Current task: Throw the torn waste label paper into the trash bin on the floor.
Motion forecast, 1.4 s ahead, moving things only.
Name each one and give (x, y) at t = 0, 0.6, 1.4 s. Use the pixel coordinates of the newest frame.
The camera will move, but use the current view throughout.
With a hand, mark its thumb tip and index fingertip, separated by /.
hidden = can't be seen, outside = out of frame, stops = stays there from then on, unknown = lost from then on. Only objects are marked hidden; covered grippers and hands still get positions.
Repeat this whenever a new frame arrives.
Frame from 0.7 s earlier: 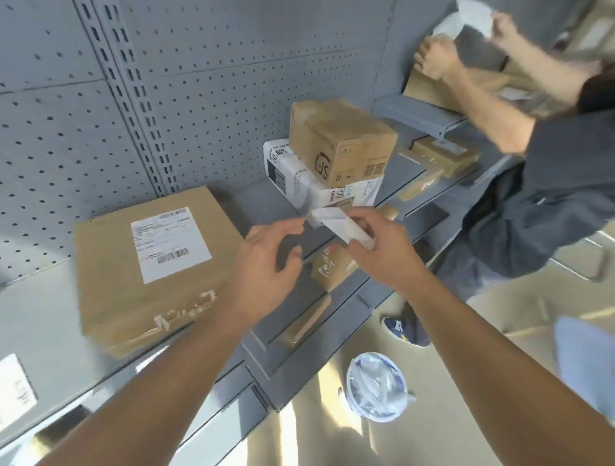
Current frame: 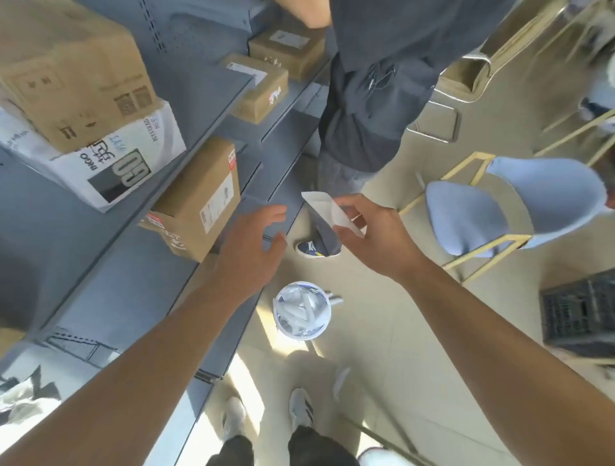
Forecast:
white torn label backing paper: (329, 215) (320, 279) (293, 306)
left hand: (280, 232)/(284, 210) (282, 288)/(284, 274) (263, 317)/(263, 309)
right hand: (340, 227)/(334, 203) (323, 291)/(324, 283) (300, 310)/(304, 304)

